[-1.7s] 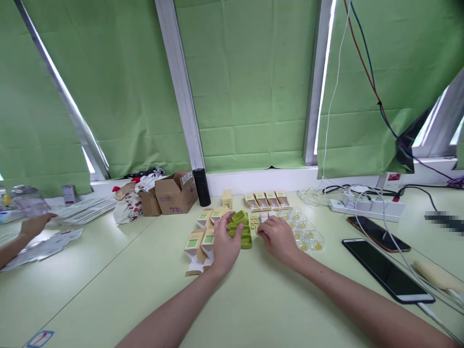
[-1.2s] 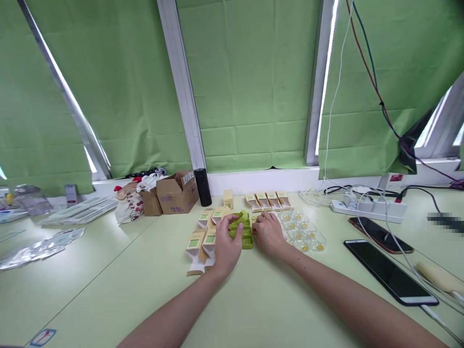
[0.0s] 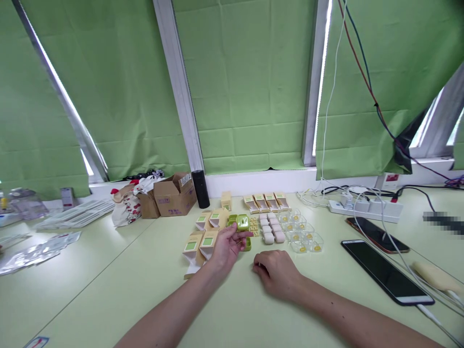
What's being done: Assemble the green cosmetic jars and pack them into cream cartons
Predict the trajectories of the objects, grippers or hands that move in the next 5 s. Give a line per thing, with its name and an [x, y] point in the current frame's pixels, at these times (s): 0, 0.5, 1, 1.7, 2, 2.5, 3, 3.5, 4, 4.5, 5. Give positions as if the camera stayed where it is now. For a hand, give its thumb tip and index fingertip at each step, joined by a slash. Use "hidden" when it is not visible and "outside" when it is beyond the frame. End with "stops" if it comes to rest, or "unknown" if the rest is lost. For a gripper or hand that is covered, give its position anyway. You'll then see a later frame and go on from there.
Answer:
green square jar lid: [241, 222] [237, 211] [233, 237] [233, 245] stops
cream carton with green label: [225, 201] [225, 201] [225, 201] [225, 201] [225, 201] [225, 201] [225, 201] [225, 201] [225, 201] [229, 200] [237, 194]
left hand: [239, 224]/[237, 231] [239, 217]/[233, 223] [230, 243]/[229, 253] [227, 249]/[226, 258] [228, 248]/[228, 256] [229, 248]/[228, 253] [229, 249]/[230, 252] [225, 232]/[227, 237] [226, 209]/[225, 200] [236, 206]/[230, 200] [242, 198]/[241, 190]
right hand: [260, 268]/[257, 272] [260, 268]/[258, 272] [260, 268]/[257, 272] [255, 268]/[252, 264] [254, 268]/[252, 264] [254, 269]/[250, 261] [254, 269]/[249, 259] [256, 269]/[250, 262] [259, 266]/[258, 269] [258, 268]/[250, 263] [264, 255]/[255, 248]

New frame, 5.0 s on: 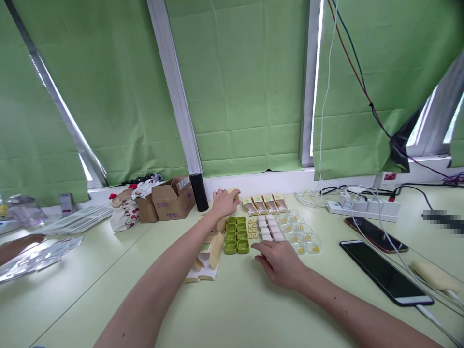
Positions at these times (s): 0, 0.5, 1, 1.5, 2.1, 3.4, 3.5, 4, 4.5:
cream carton with green label: [233, 197] [258, 239] [262, 256] [261, 254] [263, 256] [267, 258] [267, 258] [267, 258] [261, 247]
left hand: [239, 200]/[239, 193] [255, 255]/[264, 244] [261, 267]/[264, 240] [260, 265]/[256, 239] [255, 260]/[255, 238] [247, 262]/[253, 238] [254, 266]/[256, 242] [269, 272]/[258, 254] [257, 257]/[252, 240]
right hand: [261, 258]/[253, 251] [279, 228]/[271, 222] [275, 232]/[266, 230] [271, 234]/[260, 229] [273, 230]/[267, 232] [278, 227]/[271, 234] [279, 226]/[272, 233] [279, 226]/[272, 232] [273, 236]/[271, 228]

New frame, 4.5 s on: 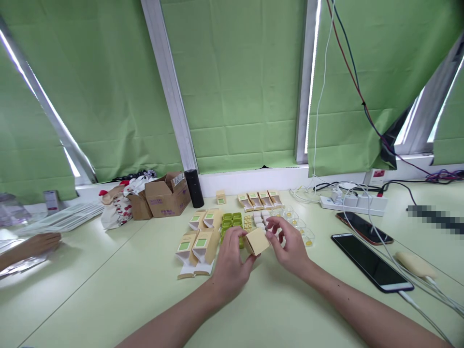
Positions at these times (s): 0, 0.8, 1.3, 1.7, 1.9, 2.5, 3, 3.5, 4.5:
left hand: [252, 252]/[247, 235] [245, 249]/[252, 243] [248, 254]/[257, 243] [253, 254]/[251, 236] [256, 257]/[253, 240] [256, 258]/[255, 238] [255, 259]/[252, 233] [256, 262]/[252, 234] [246, 251]/[255, 230]
right hand: [268, 231]/[266, 223] [262, 254]/[257, 228] [263, 254]/[258, 230] [271, 234]/[268, 221] [275, 230]/[271, 217] [281, 234]/[263, 224] [273, 242]/[265, 244] [268, 256]/[265, 252] [260, 242]/[259, 245]

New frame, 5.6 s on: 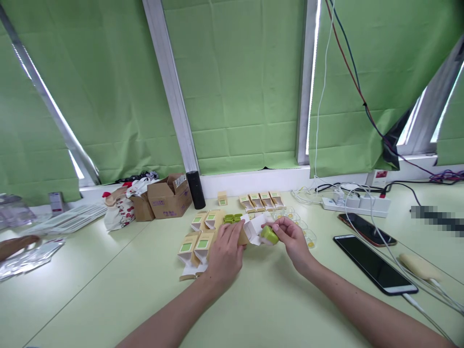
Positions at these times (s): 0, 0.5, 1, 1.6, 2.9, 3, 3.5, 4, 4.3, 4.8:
cream carton with green label: [246, 232] [248, 233] [234, 226] [234, 224] [246, 216] [247, 213] [249, 214] stops
clear cosmetic jar with green lid: [269, 235] [263, 256] [272, 264] [265, 255] [263, 260] stops
left hand: [238, 243]/[245, 220] [239, 243]/[251, 224] [233, 234]/[235, 212] [237, 225]/[226, 214] [238, 214]/[235, 205] [237, 212]/[232, 205] [249, 227]/[243, 215] [249, 230]/[242, 217] [247, 233]/[242, 219] [248, 237]/[242, 218]
right hand: [273, 223]/[275, 229] [259, 242]/[266, 246] [274, 256]/[274, 261] [264, 239]/[262, 243] [248, 220]/[247, 219] [250, 216]/[249, 216] [252, 220]/[253, 219] [251, 224]/[251, 219] stops

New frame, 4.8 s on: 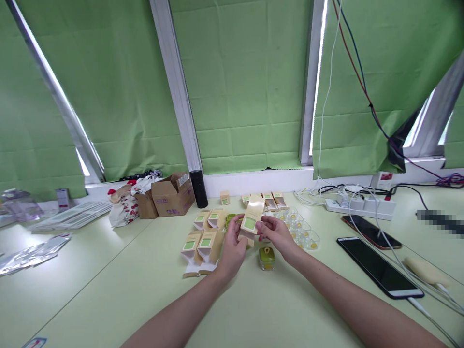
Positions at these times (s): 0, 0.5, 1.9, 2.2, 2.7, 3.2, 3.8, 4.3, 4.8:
left hand: [251, 236]/[246, 217] [255, 232]/[246, 218] [253, 227]/[244, 219] [252, 227]/[246, 219] [246, 222]/[246, 224] [246, 225]/[246, 225] [246, 228]/[246, 228] [248, 223]/[244, 226] [241, 225]/[244, 222]

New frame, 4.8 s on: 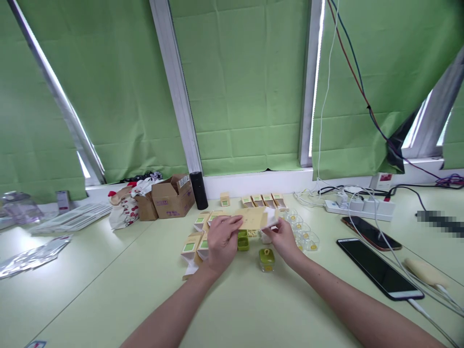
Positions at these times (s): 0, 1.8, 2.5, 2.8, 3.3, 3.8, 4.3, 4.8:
cream carton with green label: [252, 218] [238, 203] stops
clear cosmetic jar with green lid: [267, 260] [267, 260] [267, 260] [267, 260] [267, 260] [268, 258] [257, 236] [254, 233]
left hand: [241, 226]/[244, 224] [235, 198]/[231, 198] [236, 199]/[232, 197] [236, 200]/[232, 198] [251, 219]/[254, 215] [268, 270]/[272, 250] [257, 242]/[256, 232] [253, 230]/[249, 225]
right hand: [258, 225]/[260, 222] [263, 229]/[262, 228] [263, 228]/[262, 228] [264, 227]/[263, 227] [270, 221]/[269, 220] [269, 227]/[267, 224] [265, 229]/[264, 222] [258, 238]/[258, 232]

